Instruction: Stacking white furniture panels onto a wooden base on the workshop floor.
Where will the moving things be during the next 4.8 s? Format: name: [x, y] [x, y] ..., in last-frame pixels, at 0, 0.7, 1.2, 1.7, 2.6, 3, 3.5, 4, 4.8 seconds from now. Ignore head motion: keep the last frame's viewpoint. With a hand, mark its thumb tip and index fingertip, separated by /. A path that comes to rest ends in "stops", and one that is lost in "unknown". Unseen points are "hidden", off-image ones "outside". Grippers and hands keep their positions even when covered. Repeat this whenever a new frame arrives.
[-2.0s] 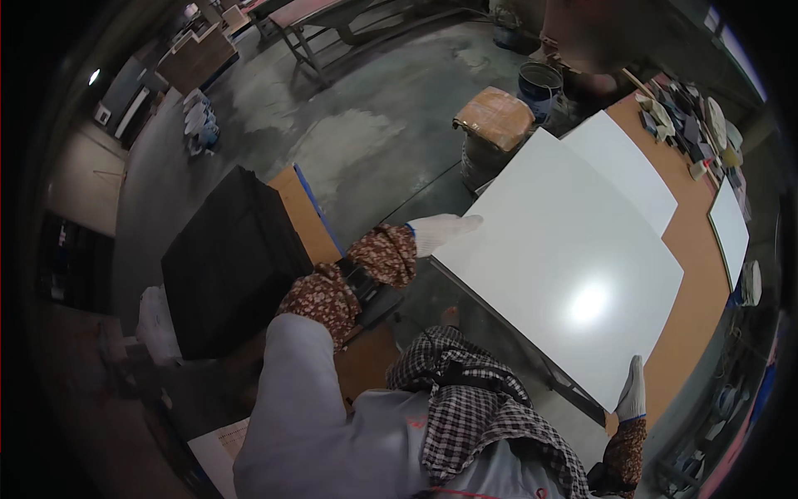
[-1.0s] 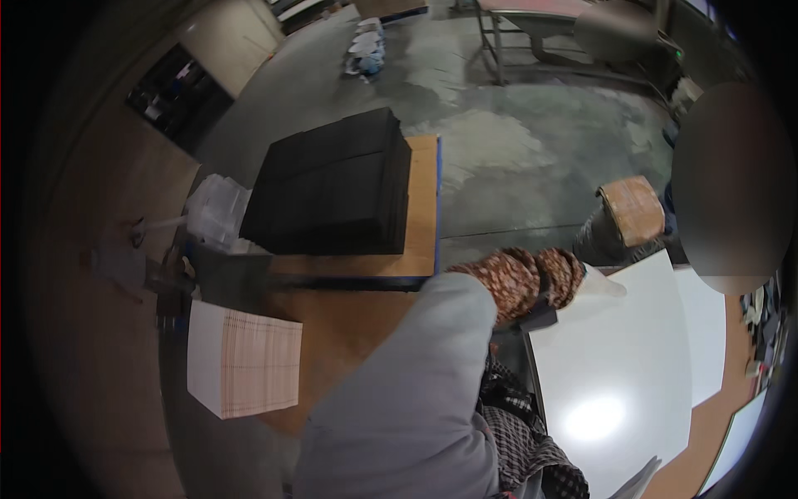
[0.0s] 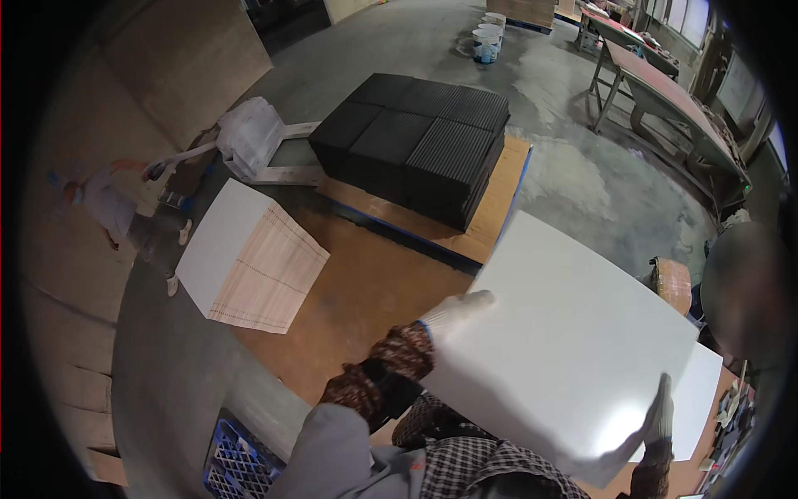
white furniture panels: [561, 343] [460, 232] [383, 169] [301, 178] [262, 200] [270, 207] [271, 208] [266, 214] [262, 219]
left hand: [493, 297]/[494, 312] [369, 261]/[383, 268] [316, 211]/[332, 218] [251, 215]/[265, 223] [228, 225]/[240, 235] [235, 234]/[249, 249] [235, 241]/[231, 269] [234, 241]/[238, 262] [232, 247]/[242, 260]
right hand: [658, 390]/[663, 376] [536, 175]/[538, 191] [440, 115]/[440, 126] [348, 127]/[350, 130] [296, 147]/[303, 156] [303, 149]/[312, 158] [310, 147]/[318, 156] [303, 155]/[311, 162] [295, 159]/[306, 167]

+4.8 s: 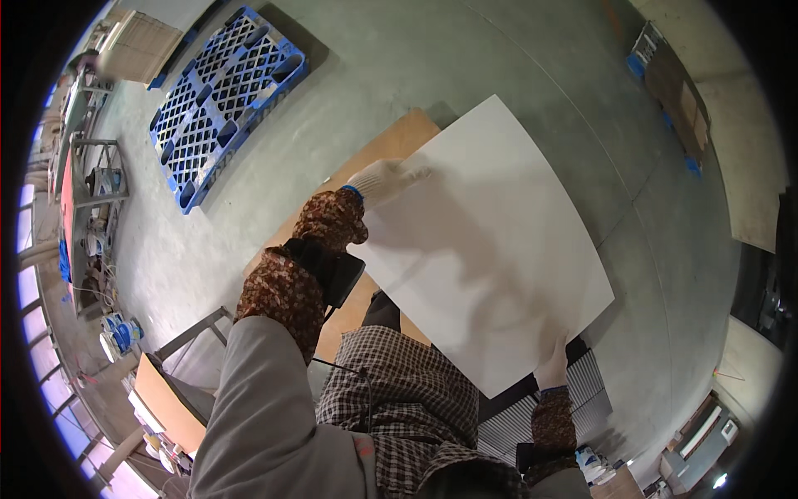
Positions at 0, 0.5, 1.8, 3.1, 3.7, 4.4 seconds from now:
white furniture panels: [484, 240] [475, 233] [487, 215] [485, 226] [482, 231] [486, 238]
left hand: [428, 177]/[412, 177] [444, 314]/[418, 314] [489, 337]/[470, 337] [385, 215]/[375, 230] stops
right hand: [560, 333]/[546, 328] [605, 282]/[602, 279] [600, 227]/[585, 237] [544, 124]/[537, 137] [543, 118]/[531, 134] [545, 115]/[530, 126]

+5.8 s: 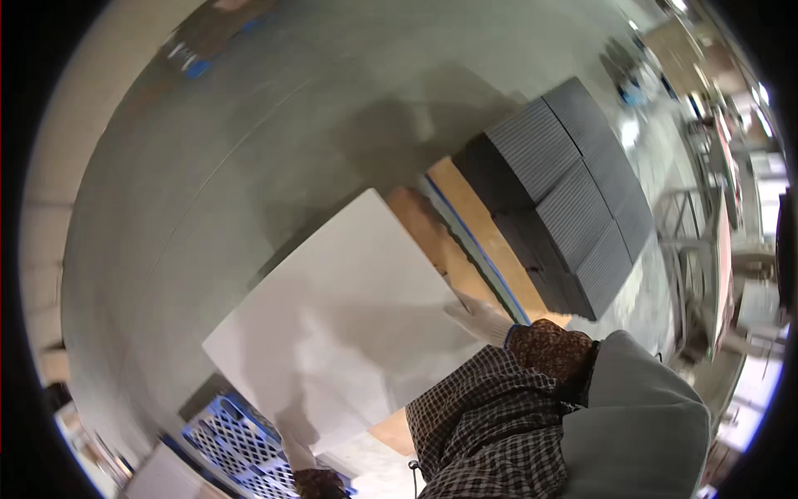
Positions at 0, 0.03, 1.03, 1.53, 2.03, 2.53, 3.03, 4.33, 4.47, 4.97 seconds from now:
white furniture panels: [342, 322] [341, 322] [345, 316] [383, 315] [384, 314] [382, 311] [375, 313] [378, 313] [378, 309] [384, 300]
left hand: [278, 420]/[290, 406] [278, 420]/[288, 406] [265, 391]/[240, 384] [344, 177]/[339, 195] [351, 174]/[347, 199] [347, 171]/[342, 198] [336, 170]/[334, 189] [346, 163]/[342, 198] [343, 166]/[342, 197] [225, 250]/[214, 257]
right hand: [454, 303]/[458, 285] [452, 306]/[457, 288] [460, 335]/[472, 317] [438, 358]/[439, 351] [441, 347]/[436, 344] [441, 348]/[434, 343] [434, 353]/[437, 355] [441, 348]/[439, 335] [442, 346]/[438, 336] [466, 311]/[476, 280]

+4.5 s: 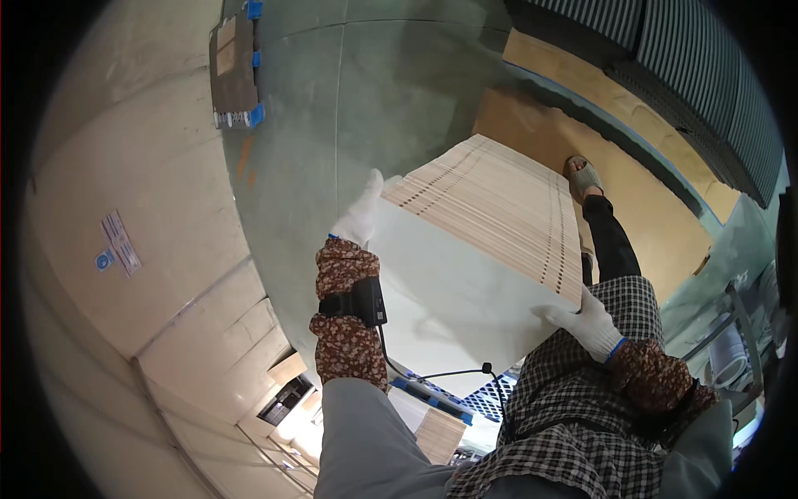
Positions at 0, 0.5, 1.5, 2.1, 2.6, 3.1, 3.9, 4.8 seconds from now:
left hand: [373, 171]/[403, 182] [346, 272]/[346, 273] [360, 340]/[380, 330] [359, 340]/[380, 327] [360, 338]/[383, 326] [369, 346]/[389, 334] [505, 335]/[533, 326] [533, 302]/[561, 288]
right hand: [544, 314]/[557, 285] [550, 284]/[573, 222] [416, 239]/[457, 211] [422, 236]/[455, 208] [415, 239]/[449, 211] [421, 241]/[444, 207] [398, 200]/[401, 168] [368, 178]/[385, 162]

